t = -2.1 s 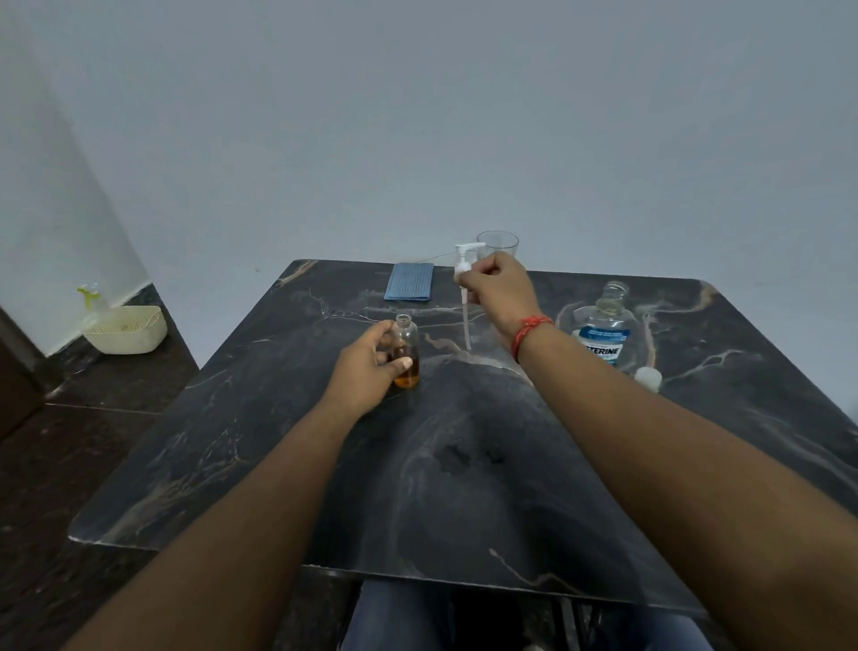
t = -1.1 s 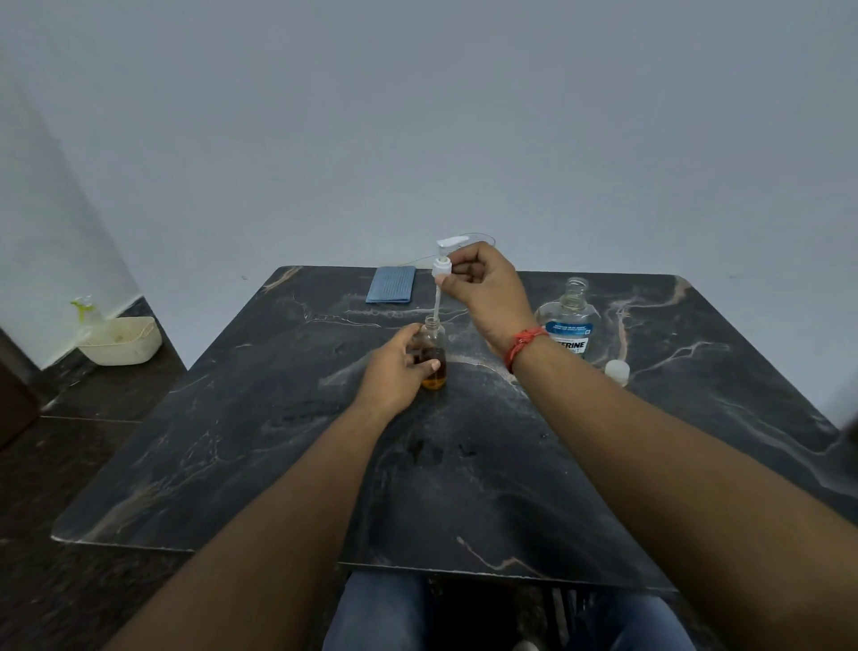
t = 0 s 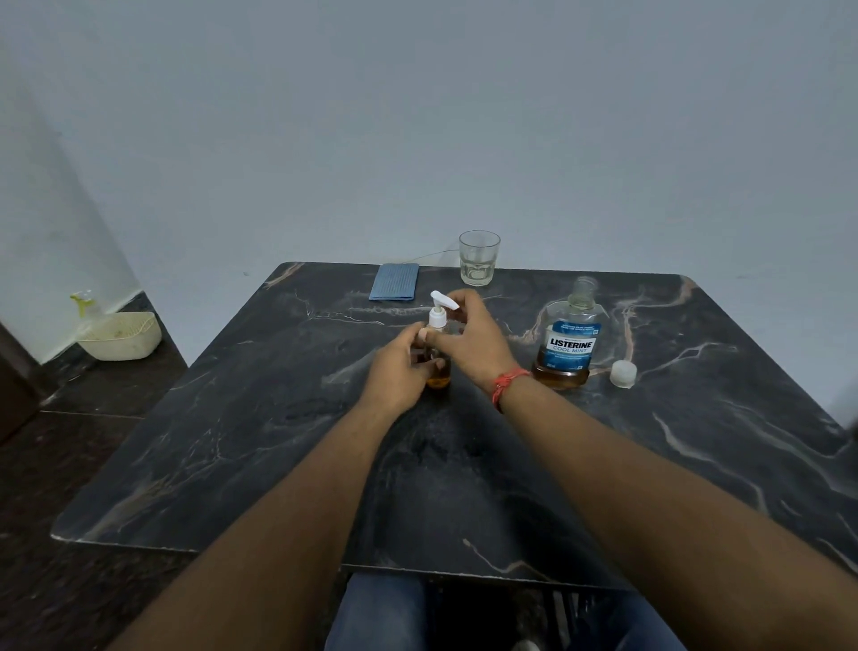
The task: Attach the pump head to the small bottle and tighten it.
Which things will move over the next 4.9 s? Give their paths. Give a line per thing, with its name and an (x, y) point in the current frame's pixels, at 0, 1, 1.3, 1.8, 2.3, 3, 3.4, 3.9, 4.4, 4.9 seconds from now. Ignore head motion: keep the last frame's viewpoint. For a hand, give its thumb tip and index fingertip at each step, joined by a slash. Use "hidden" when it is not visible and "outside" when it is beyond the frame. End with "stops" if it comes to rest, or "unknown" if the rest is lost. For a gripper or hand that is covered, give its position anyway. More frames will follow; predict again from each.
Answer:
white pump head: (438, 311) (437, 310) (439, 309) (439, 309) (438, 309) (435, 308) (412, 307) (403, 307) stops
small clear bottle: (438, 362) (437, 361) (439, 361) (439, 360) (439, 359) (435, 360) (414, 358) (405, 357) stops
left hand: (440, 363)/(438, 328) (439, 363)/(432, 323) (440, 362)/(434, 322) (440, 363)/(432, 324) (442, 362)/(436, 325) (430, 362)/(436, 326) (412, 357)/(413, 320) (404, 357)/(400, 319) (403, 363)/(386, 323) (406, 369)/(372, 330)
right hand: (424, 329)/(440, 304) (440, 325)/(446, 296) (432, 325)/(449, 289) (433, 325)/(437, 298) (431, 325)/(436, 307) (428, 318)/(433, 304) (406, 320)/(412, 308) (396, 324)/(404, 309) (405, 326)/(414, 304) (453, 340)/(476, 311)

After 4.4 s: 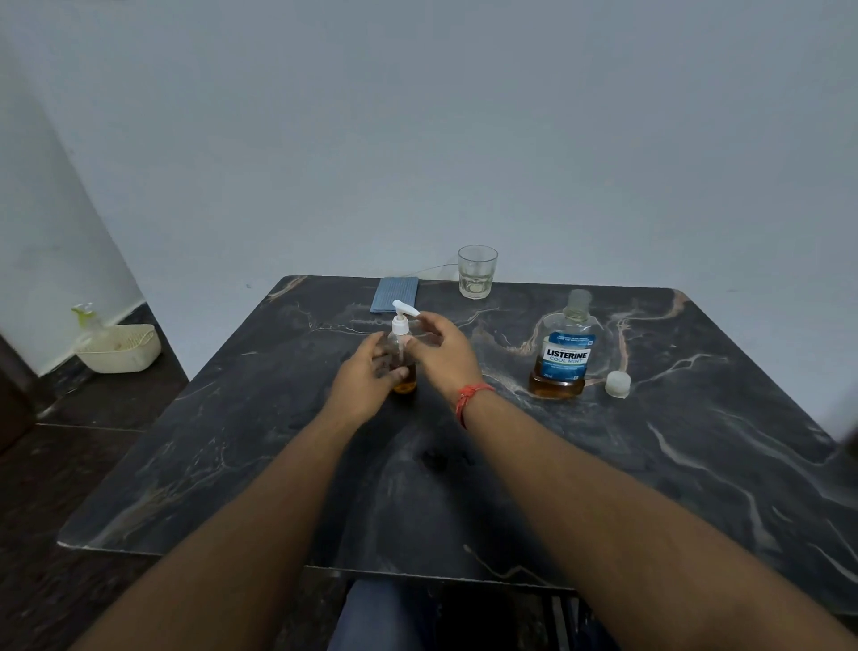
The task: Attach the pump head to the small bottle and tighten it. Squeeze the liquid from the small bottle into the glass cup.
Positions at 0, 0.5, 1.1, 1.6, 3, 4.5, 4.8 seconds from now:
clear glass cup: (477, 271) (477, 271) (477, 271) (477, 271) (469, 348) (476, 370) (475, 367)
left hand: (404, 373)/(388, 334) (407, 379)/(375, 340) (411, 402)/(373, 353) (385, 372)/(357, 318) (384, 382)/(340, 332) (411, 347)/(400, 283) (415, 353)/(404, 298)
right hand: (406, 337)/(415, 316) (453, 350)/(474, 323) (457, 357)/(487, 322) (449, 299)/(491, 286) (446, 366)/(479, 340) (456, 391)/(488, 349) (454, 389)/(488, 349)

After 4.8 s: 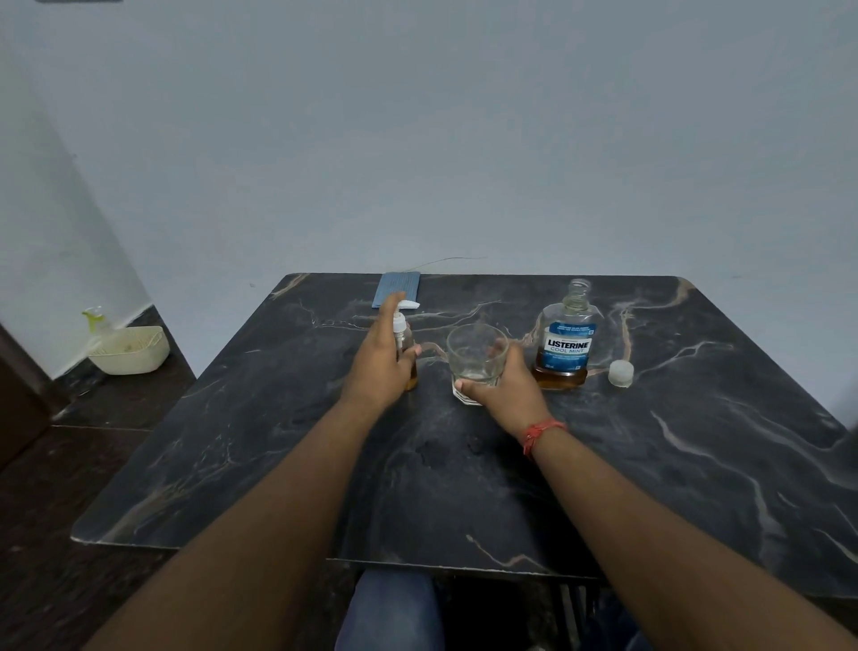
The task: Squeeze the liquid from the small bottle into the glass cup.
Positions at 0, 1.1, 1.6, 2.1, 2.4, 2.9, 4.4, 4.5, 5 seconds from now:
white pump head: (401, 315) (450, 323) (459, 327) (455, 328) (453, 330) (457, 326) (436, 314) (424, 307) (402, 323)
small clear bottle: (408, 361) (432, 349) hidden hidden hidden hidden (429, 345) (422, 342) (410, 367)
left hand: (416, 347)/(403, 292) (432, 349)/(456, 309) (439, 350)/(460, 313) (432, 350)/(454, 312) (430, 351)/(450, 318) (431, 349)/(452, 313) (436, 342)/(437, 293) (427, 340)/(425, 287) (425, 353)/(412, 332)

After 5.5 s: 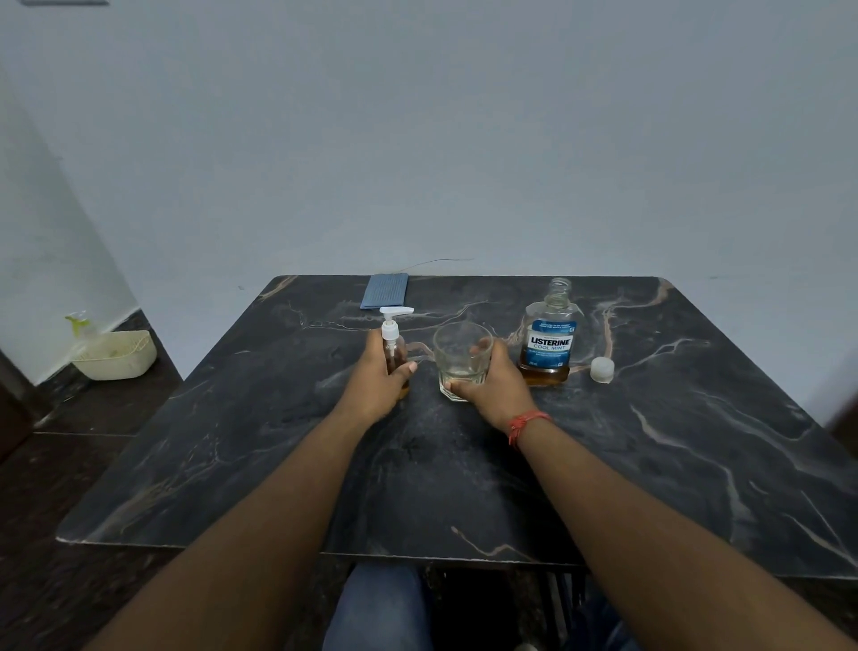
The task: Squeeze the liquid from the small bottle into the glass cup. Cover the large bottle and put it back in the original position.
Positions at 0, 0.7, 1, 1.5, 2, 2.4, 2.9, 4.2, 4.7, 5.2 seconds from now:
translucent white bottle cap: (602, 369) (602, 369) (602, 369) (602, 369) (604, 367) (608, 362) (577, 275) (571, 273) (569, 288) (567, 288)
left hand: (410, 362)/(398, 342) (414, 374)/(377, 336) (410, 387)/(382, 365) (568, 422)/(531, 367) (574, 377)/(525, 324) (559, 368)/(524, 319) (547, 342)/(529, 302) (543, 342)/(536, 306) stops
right hand: (445, 383)/(475, 344) (448, 388)/(481, 343) (476, 401)/(510, 354) (591, 393)/(610, 376) (600, 373)/(602, 353) (611, 362)/(606, 354) (575, 280)/(574, 257) (580, 276)/(562, 258) (558, 297)/(573, 278) (571, 286)/(569, 281)

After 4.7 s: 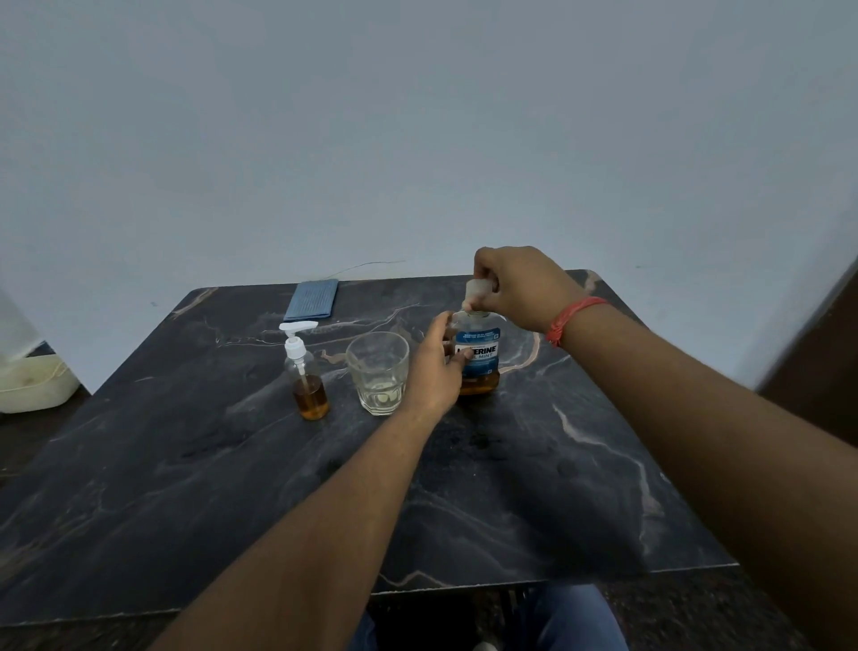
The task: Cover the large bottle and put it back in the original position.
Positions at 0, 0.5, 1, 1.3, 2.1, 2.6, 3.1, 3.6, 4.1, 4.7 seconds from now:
large Listerine bottle: (476, 348) (476, 348) (475, 349) (475, 349) (476, 349) (476, 348) (475, 347) (470, 307) (461, 266) (457, 258)
translucent white bottle cap: (479, 291) (478, 291) (477, 295) (478, 291) (475, 293) (479, 297) (478, 295) (472, 259) (462, 225) (458, 219)
left hand: (466, 348)/(458, 311) (465, 349)/(456, 312) (465, 350)/(455, 313) (465, 351)/(454, 314) (465, 351)/(456, 314) (463, 356)/(438, 324) (462, 378)/(450, 339) (460, 329)/(446, 299) (453, 285)/(440, 265) (451, 276)/(434, 258)
right hand: (468, 302)/(482, 281) (480, 290)/(479, 284) (483, 286)/(474, 283) (457, 301)/(485, 288) (478, 289)/(476, 281) (490, 313)/(505, 276) (505, 379)/(496, 354) (496, 351)/(488, 313) (483, 301)/(476, 269) (471, 291)/(481, 261)

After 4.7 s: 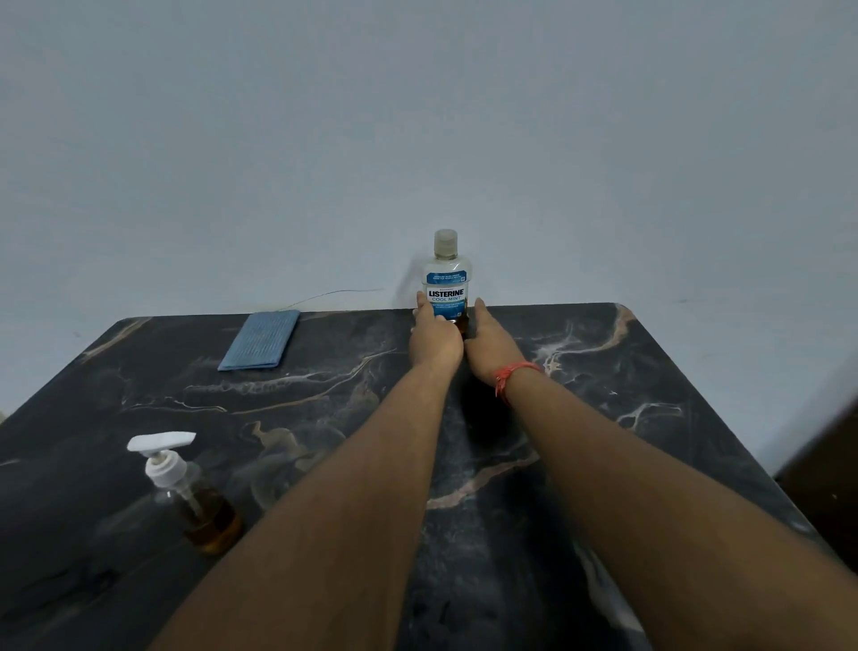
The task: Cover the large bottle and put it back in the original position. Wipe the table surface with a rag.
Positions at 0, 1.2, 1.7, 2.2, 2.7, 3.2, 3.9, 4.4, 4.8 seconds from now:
white pump head: (164, 458) (164, 458) (164, 458) (184, 423) (280, 312) (309, 270) (307, 263) stops
small clear bottle: (204, 511) (204, 511) (204, 511) (215, 468) (291, 353) (318, 306) stops
clear glass cup: (284, 470) (284, 470) (284, 470) (311, 457) (365, 346) (370, 305) stops
left hand: (437, 319)/(416, 291) (161, 631)/(154, 535) (194, 585)/(165, 528) (242, 487)/(223, 466) (312, 370)/(298, 352) (332, 320)/(315, 308) (334, 320)/(312, 304) (236, 356)/(210, 319) (163, 387)/(147, 344)
right hand: (463, 340)/(478, 297) (343, 605)/(408, 509) (293, 568)/(384, 495) (285, 485)/(333, 454) (346, 372)/(378, 348) (356, 331)/(384, 309) (349, 329)/(390, 309) (299, 371)/(326, 327) (222, 373)/(243, 338)

